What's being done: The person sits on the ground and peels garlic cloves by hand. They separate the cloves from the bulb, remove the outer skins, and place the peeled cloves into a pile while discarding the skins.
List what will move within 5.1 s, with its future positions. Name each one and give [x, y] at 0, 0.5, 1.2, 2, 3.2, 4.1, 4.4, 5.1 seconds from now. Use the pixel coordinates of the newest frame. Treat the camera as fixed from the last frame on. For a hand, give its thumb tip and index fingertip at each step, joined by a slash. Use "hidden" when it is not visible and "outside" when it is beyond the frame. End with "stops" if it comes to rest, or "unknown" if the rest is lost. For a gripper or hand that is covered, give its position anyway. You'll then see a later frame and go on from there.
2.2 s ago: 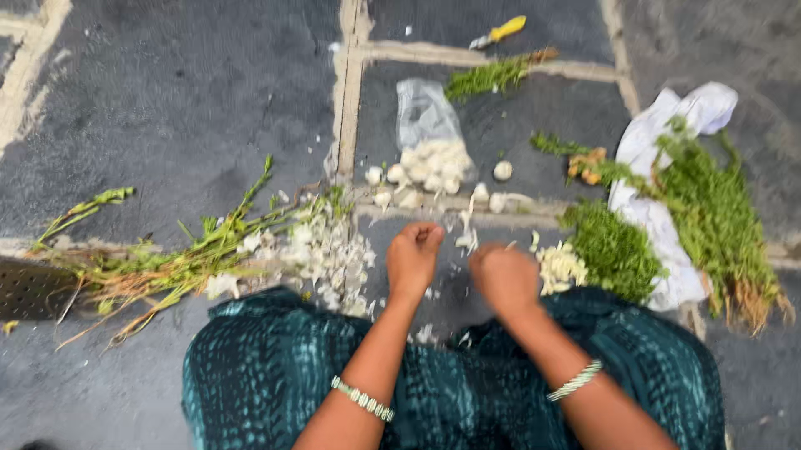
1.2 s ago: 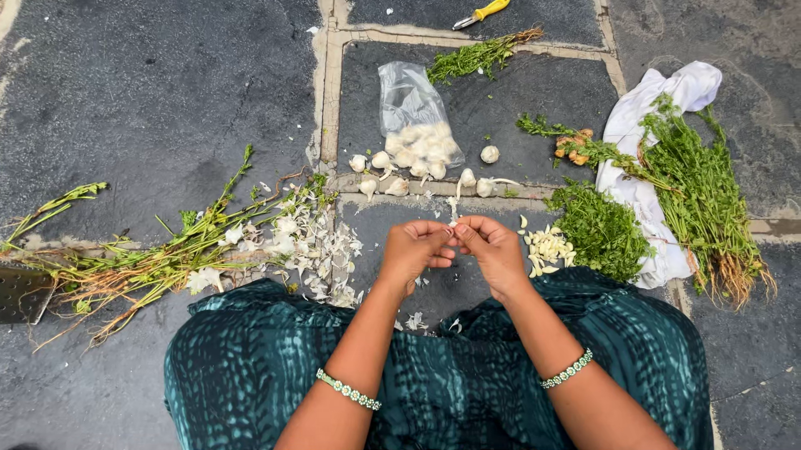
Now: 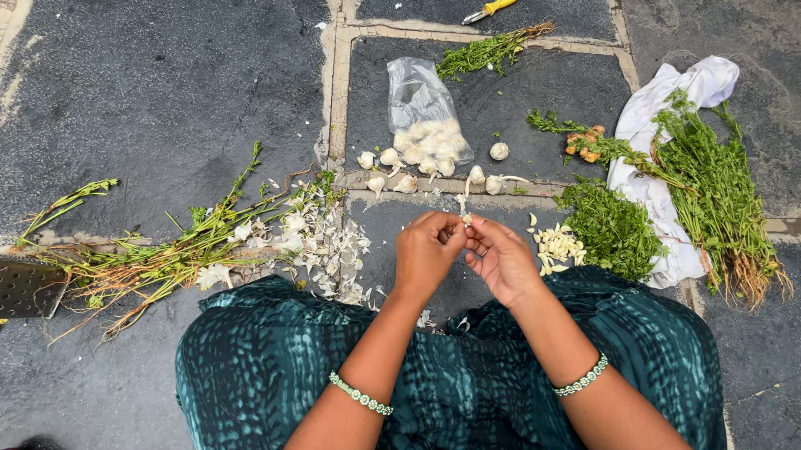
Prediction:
plump garlic clove: hidden hidden hidden hidden hidden [453, 221] [454, 216] [477, 221]
left hand: [461, 226]/[457, 223] [462, 228]/[458, 222] [462, 225]/[462, 228] [460, 225]/[457, 212] [462, 226]/[467, 228] [416, 215]/[386, 192] [456, 227]/[444, 213] [384, 202]/[376, 186]
right hand: [481, 222]/[471, 223] [476, 222]/[474, 221] [478, 222]/[475, 207] [474, 225]/[469, 217] [478, 224]/[467, 221] [460, 223]/[447, 214] [464, 219]/[455, 209] [485, 219]/[473, 212]

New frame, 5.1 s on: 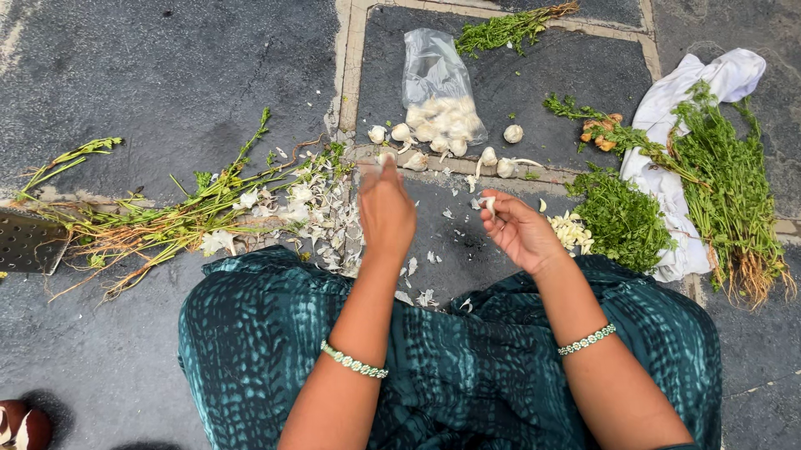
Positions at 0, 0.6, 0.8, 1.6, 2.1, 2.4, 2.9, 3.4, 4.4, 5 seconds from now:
plump garlic clove: [488, 204] [464, 214] [464, 220] [469, 210] [478, 202] [469, 206] [487, 194] [479, 195] [486, 198] [483, 206]
left hand: [395, 179]/[388, 162] [455, 205]/[452, 202] [454, 211]/[455, 209] [451, 200]/[453, 197] [466, 203]/[471, 204] [460, 207]/[465, 206] [484, 211]/[482, 207] [473, 200]/[472, 196] [478, 205]/[468, 197] [476, 202]/[476, 200]
right hand: [497, 202]/[485, 195] [474, 217]/[469, 209] [476, 220]/[468, 213] [476, 215]/[480, 210] [485, 211]/[488, 198] [476, 215]/[479, 203] [496, 201]/[487, 196] [489, 206]/[486, 195] [492, 206]/[494, 198] [491, 218]/[494, 209]

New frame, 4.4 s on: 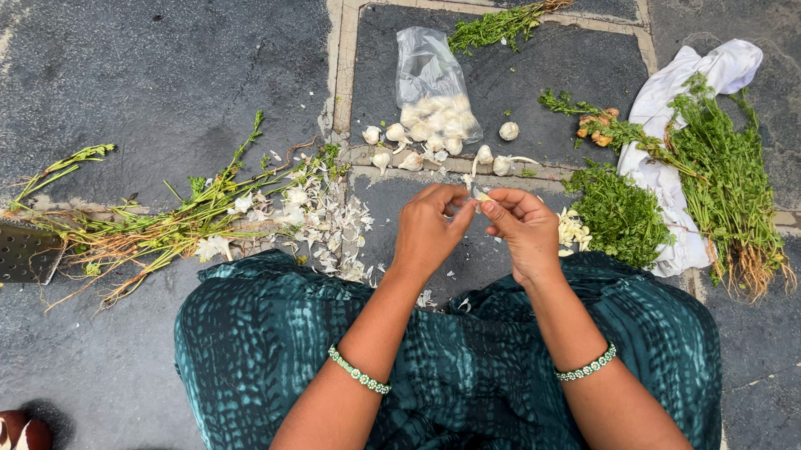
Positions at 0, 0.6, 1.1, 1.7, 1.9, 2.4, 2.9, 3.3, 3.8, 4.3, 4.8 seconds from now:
plump garlic clove: [482, 198] [479, 206] [484, 209] [485, 216] [482, 220] [481, 205] [478, 195] [484, 197] [477, 208] [482, 212] [491, 209]
left hand: [473, 205]/[463, 196] [472, 202]/[472, 200] [477, 203]/[481, 201] [477, 207]/[480, 208] [476, 205]/[479, 208] [472, 199]/[464, 187] [476, 212]/[475, 207] [454, 212]/[448, 158] [477, 214]/[474, 199] [476, 214]/[478, 210] [478, 210]/[483, 207]
right hand: [488, 206]/[490, 197] [487, 217]/[491, 209] [494, 212]/[492, 203] [494, 216]/[506, 204] [493, 220]/[506, 208] [494, 209]/[506, 197] [494, 203]/[504, 199] [498, 203]/[512, 193] [490, 209]/[503, 196] stops

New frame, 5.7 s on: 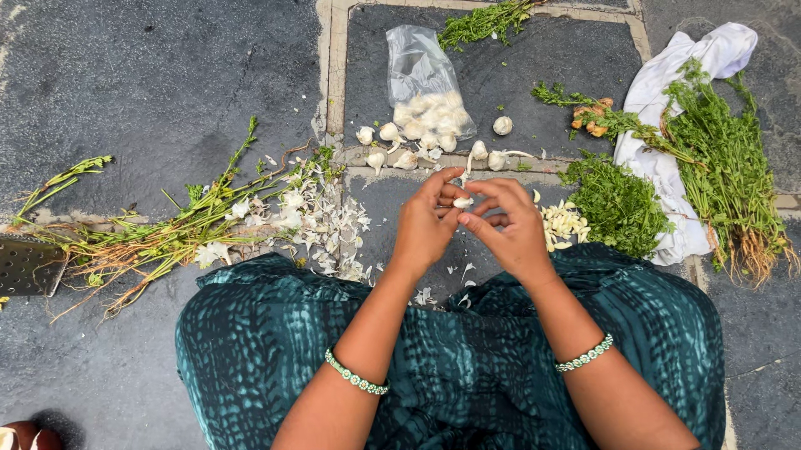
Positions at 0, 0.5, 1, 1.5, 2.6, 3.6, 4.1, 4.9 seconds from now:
slender garlic clove: [463, 177] [463, 177] [463, 177] [463, 177] [463, 177] [463, 177] [463, 177] [458, 193]
left hand: [458, 209]/[460, 170] [457, 216]/[459, 176] [440, 193]/[445, 178] [376, 179]/[379, 173] [391, 129]/[404, 129] [346, 125]/[351, 121] [342, 134]/[333, 125] [357, 143]/[355, 130]
right hand: [466, 220]/[470, 193] [470, 222]/[469, 213] [496, 197]/[494, 190] [438, 256]/[464, 213] [483, 227]/[527, 204] [445, 263]/[441, 256] [389, 216]/[396, 218] [470, 197]/[464, 193]

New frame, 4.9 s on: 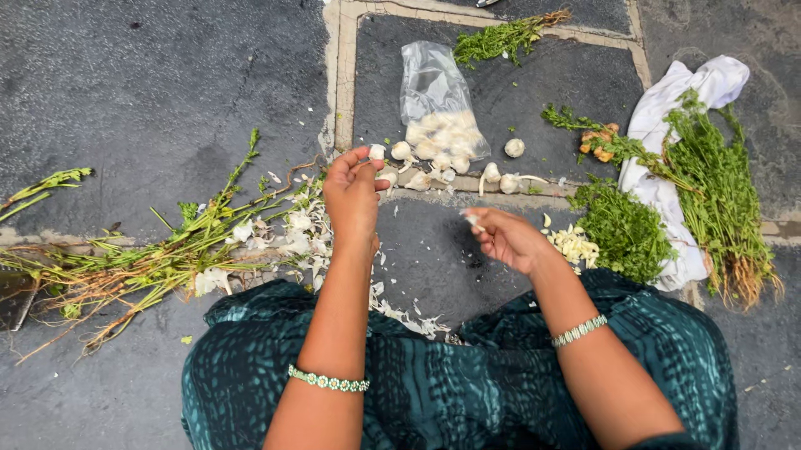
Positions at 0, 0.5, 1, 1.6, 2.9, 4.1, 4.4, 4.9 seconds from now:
slender garlic clove: [473, 221] [457, 250] [467, 260] [477, 249] [481, 242] [509, 228] stops
left hand: [371, 166]/[367, 151] [449, 245]/[450, 241] [367, 232]/[365, 226] [423, 208]/[419, 191] [468, 239]/[468, 238] [501, 248]/[496, 239] [495, 234]/[485, 221] [489, 225]/[490, 219]
right hand: [478, 221]/[471, 217] [460, 248]/[458, 239] [474, 258]/[463, 248] [480, 249]/[479, 235] [485, 243]/[481, 231] [509, 226]/[493, 225] stops

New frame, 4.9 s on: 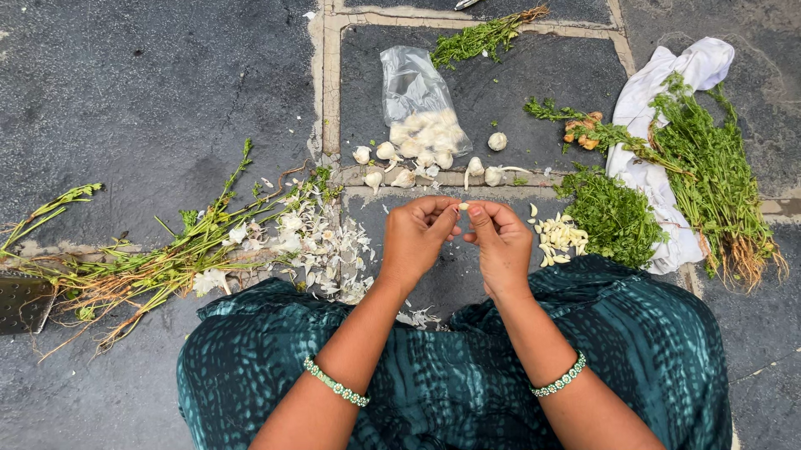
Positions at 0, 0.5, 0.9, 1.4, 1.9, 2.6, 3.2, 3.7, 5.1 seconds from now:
slender garlic clove: [463, 206] [460, 209] [457, 217] [468, 209] [466, 220] [432, 188] [438, 202] [515, 232] hidden
left hand: [455, 208]/[458, 203] [453, 205]/[452, 202] [454, 207]/[453, 200] [467, 212]/[462, 206] [466, 217]/[469, 214] [428, 193]/[428, 181] [435, 206]/[438, 195] [448, 232]/[449, 171] [325, 159]/[318, 147]
right hand: [475, 208]/[468, 207] [471, 212]/[464, 210] [467, 219]/[461, 216] [479, 213]/[475, 212] [478, 213]/[463, 221] [442, 278]/[447, 274] [450, 245]/[453, 239] [519, 212]/[514, 208] [502, 170]/[501, 164]

